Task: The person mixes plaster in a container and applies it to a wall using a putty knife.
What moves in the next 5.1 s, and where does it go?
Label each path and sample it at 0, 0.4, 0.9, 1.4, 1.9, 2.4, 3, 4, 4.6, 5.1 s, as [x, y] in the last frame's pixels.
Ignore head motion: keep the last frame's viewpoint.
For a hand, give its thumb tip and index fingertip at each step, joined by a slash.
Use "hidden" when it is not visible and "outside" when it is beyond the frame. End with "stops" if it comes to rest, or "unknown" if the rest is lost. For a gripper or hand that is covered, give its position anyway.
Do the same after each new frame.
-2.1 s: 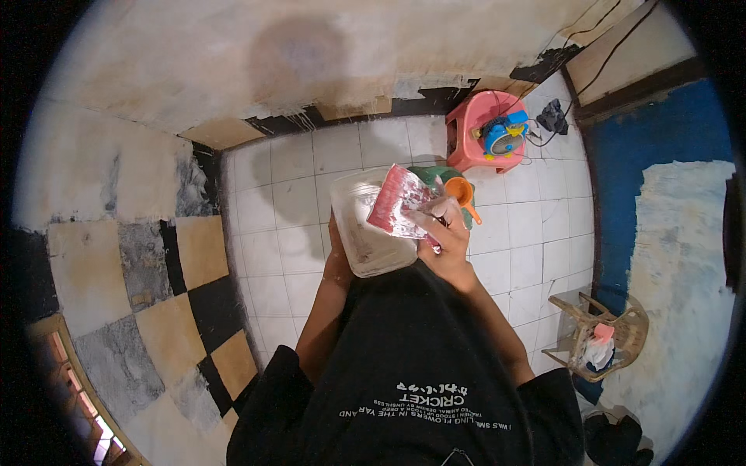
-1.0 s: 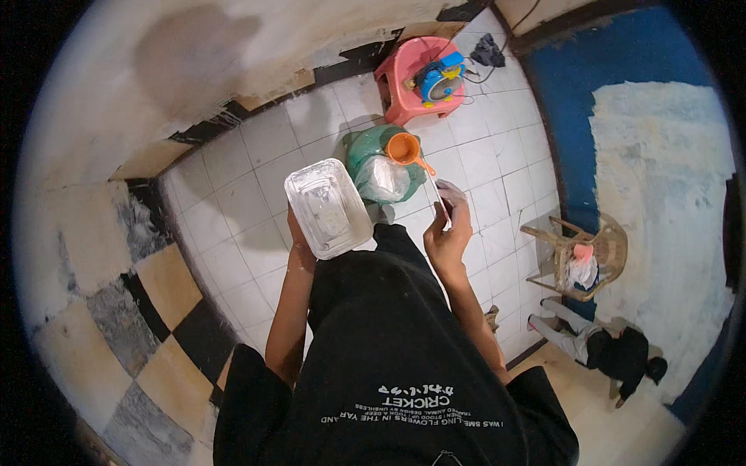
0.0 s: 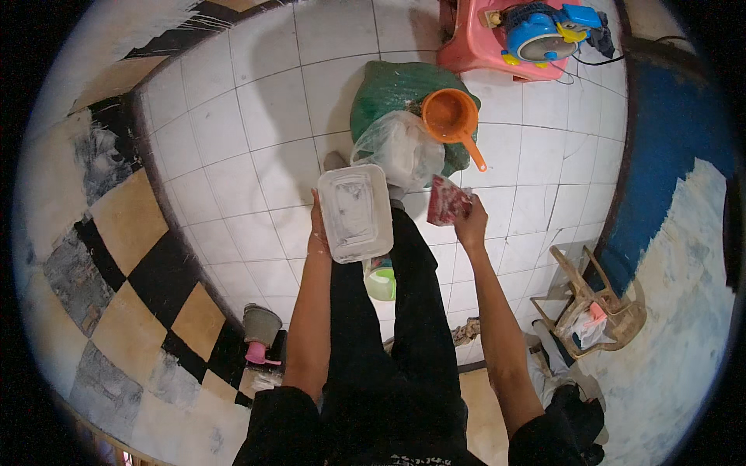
white plastic mixing container: [354, 213] [332, 188] [328, 186] [309, 193] [302, 201] [349, 142] [346, 167] [347, 224] [325, 204] [340, 125]
red putty scraper: [449, 203] [425, 163] [419, 169] [401, 188] [422, 182] [420, 173] [424, 171] [436, 187] [438, 184] [441, 194]
clear plastic bag of plaster powder: [400, 151] [400, 151] [389, 142] [385, 145] [391, 145] [402, 142] [407, 142] [406, 159] stops
left hand: [308, 187]/[343, 179] [293, 172]/[322, 161] [295, 161]/[344, 147] [274, 175]/[323, 158] [265, 178]/[293, 172] [341, 107]/[349, 121] [318, 133]/[341, 140] [318, 194]/[339, 195] [292, 180]/[316, 177] [315, 99]/[325, 101]
right hand: [460, 205]/[463, 195] [439, 166]/[441, 164] [436, 172]/[430, 168] [423, 188]/[417, 181] [443, 185]/[440, 179] [434, 178]/[437, 168] [442, 182]/[439, 173] [446, 191]/[445, 189] [452, 190]/[449, 188] [457, 198]/[453, 199]

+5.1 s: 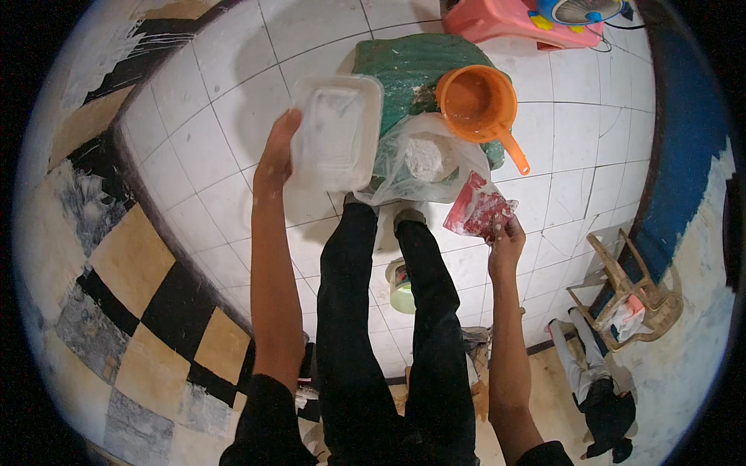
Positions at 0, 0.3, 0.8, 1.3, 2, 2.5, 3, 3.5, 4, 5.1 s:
white plastic mixing container: [337, 133] [384, 83] [397, 83] stops
red putty scraper: [478, 210] [471, 215] [458, 185] [485, 187] [488, 202] [491, 199] [498, 197] [497, 193] [450, 219] [460, 190]
clear plastic bag of plaster powder: [424, 160] [424, 160] [425, 156] [423, 171] [425, 169] [430, 172] [437, 175] [434, 172] [452, 171] [449, 163]
left hand: [294, 107]/[312, 105] [370, 55]/[362, 60] [393, 178]/[373, 175] [361, 166]/[381, 159] [382, 182]/[394, 171] [389, 172]/[388, 170] [390, 165]/[396, 163] [398, 157]/[387, 154] [441, 141]/[439, 137] [416, 168]/[408, 169]
right hand: [498, 214]/[493, 215] [493, 221]/[486, 222] [481, 184]/[474, 179] [483, 189]/[473, 177] [486, 191]/[466, 174] [458, 195]/[489, 172] [488, 186]/[493, 170] [492, 198]/[482, 186] [465, 224]/[465, 203] [489, 189]/[486, 181]

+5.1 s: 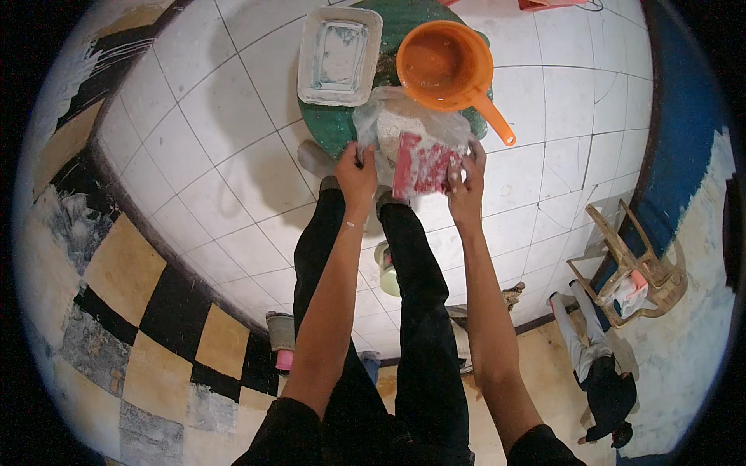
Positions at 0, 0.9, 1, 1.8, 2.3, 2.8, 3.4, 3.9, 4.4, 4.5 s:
red putty scraper: [423, 167] [435, 152] [430, 146] [423, 136] [438, 140] [437, 140] [439, 146] [425, 146] [346, 60] [339, 53]
clear plastic bag of plaster powder: [408, 137] [406, 138] [404, 138] [405, 137] [394, 140] [385, 148] [337, 140] stops
left hand: [372, 147]/[364, 149] [380, 160]/[347, 154] [377, 146]/[351, 136] [395, 144]/[390, 146] [363, 140]/[362, 143] [354, 162]/[339, 146] [293, 77]/[291, 73] [297, 85]/[296, 77] [304, 88]/[305, 82] [304, 88]/[304, 80]
right hand: [456, 163]/[452, 154] [453, 167]/[456, 170] [445, 155]/[450, 159] [439, 136]/[441, 134] [454, 141]/[452, 139] [455, 143]/[450, 143] [459, 150]/[453, 155] [445, 143]/[438, 153] [359, 58]/[364, 59] [349, 57]/[357, 60]

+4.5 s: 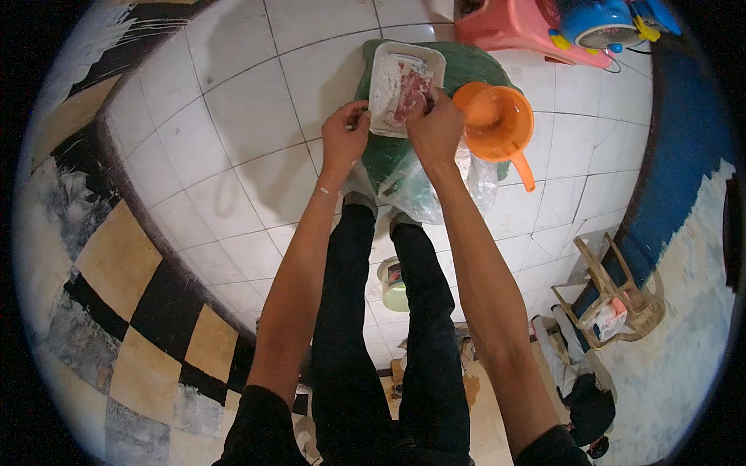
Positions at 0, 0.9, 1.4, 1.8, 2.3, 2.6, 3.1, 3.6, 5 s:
white plastic mixing container: [406, 90] [378, 140] [384, 196] [384, 193] [368, 189] [360, 174] [381, 163] [384, 169] [384, 169]
red putty scraper: [413, 91] [414, 136] [415, 191] [408, 176] [384, 165] [380, 147] [405, 133] [415, 143] [413, 146]
orange water dipper: [495, 121] [495, 121] [495, 121] [495, 121] [485, 116] [511, 127] [546, 169] [533, 169] [531, 161]
left hand: [367, 114]/[366, 105] [356, 169]/[348, 142] [319, 181]/[361, 148] [308, 176]/[349, 149] [292, 180]/[334, 150] [283, 174]/[323, 138] [294, 161]/[341, 123] [301, 164]/[346, 125] [300, 159]/[348, 122]
right hand: [422, 97]/[426, 101] [427, 167]/[431, 135] [445, 214]/[440, 174] [527, 146]/[524, 145] [498, 133]/[497, 149] [515, 154]/[506, 173] [528, 214]/[518, 219] [518, 215]/[514, 213] [517, 213]/[518, 204]

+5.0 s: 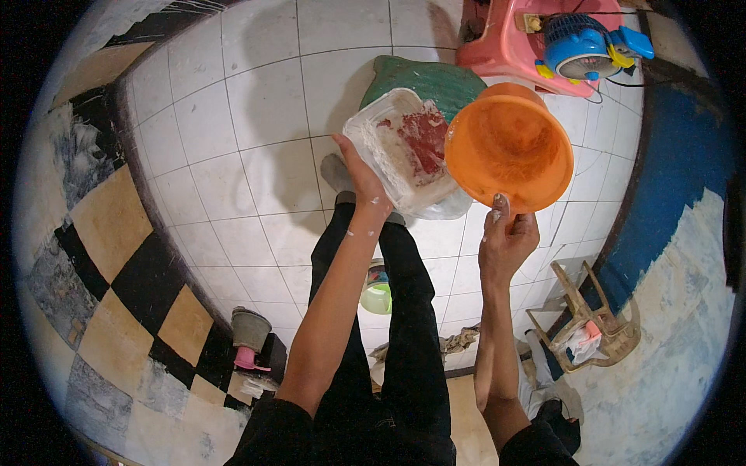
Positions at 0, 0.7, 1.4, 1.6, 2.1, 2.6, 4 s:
white plastic mixing container: [400, 150] [400, 156] [400, 158] [408, 166] [356, 174] [361, 175] [364, 192]
red putty scraper: [422, 142] [418, 148] [417, 152] [424, 161] [373, 170] [380, 168] [386, 190]
orange water dipper: [508, 149] [500, 148] [503, 151] [510, 152] [495, 128] [470, 121] [458, 118]
left hand: [332, 136]/[372, 117] [333, 143]/[374, 123] [333, 142]/[374, 123] [341, 147]/[380, 131] [295, 164]/[334, 143] [294, 167]/[331, 145] [294, 176]/[341, 155]
right hand: [498, 198]/[500, 192] [491, 200]/[493, 194] [495, 205]/[494, 198] [500, 206]/[498, 203] [517, 157]/[502, 167] [492, 135]/[486, 155] [516, 197]/[515, 197]

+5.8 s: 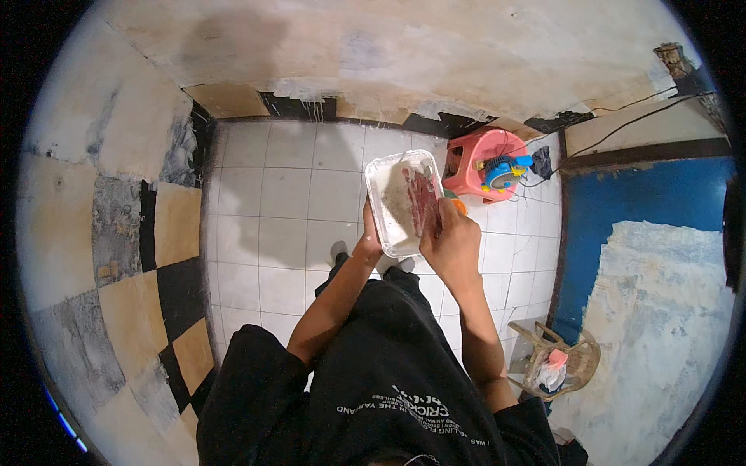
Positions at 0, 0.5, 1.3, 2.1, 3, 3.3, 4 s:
white plastic mixing container: [406, 203] [390, 192] [363, 124] [325, 109] [312, 123] [304, 122] [313, 121]
red putty scraper: [422, 200] [400, 188] [361, 100] [317, 86] [295, 97] [292, 93] [280, 103]
left hand: [373, 186]/[411, 173] [358, 175]/[391, 161] [332, 115]/[361, 101] [300, 94]/[331, 84] [286, 104]/[319, 101] [281, 108]/[316, 102] [286, 103]/[311, 101]
right hand: [431, 216]/[439, 219] [409, 202]/[418, 207] [367, 111]/[380, 115] [323, 91]/[332, 97] [303, 101]/[310, 110] [297, 99]/[304, 107] [284, 106]/[292, 112]

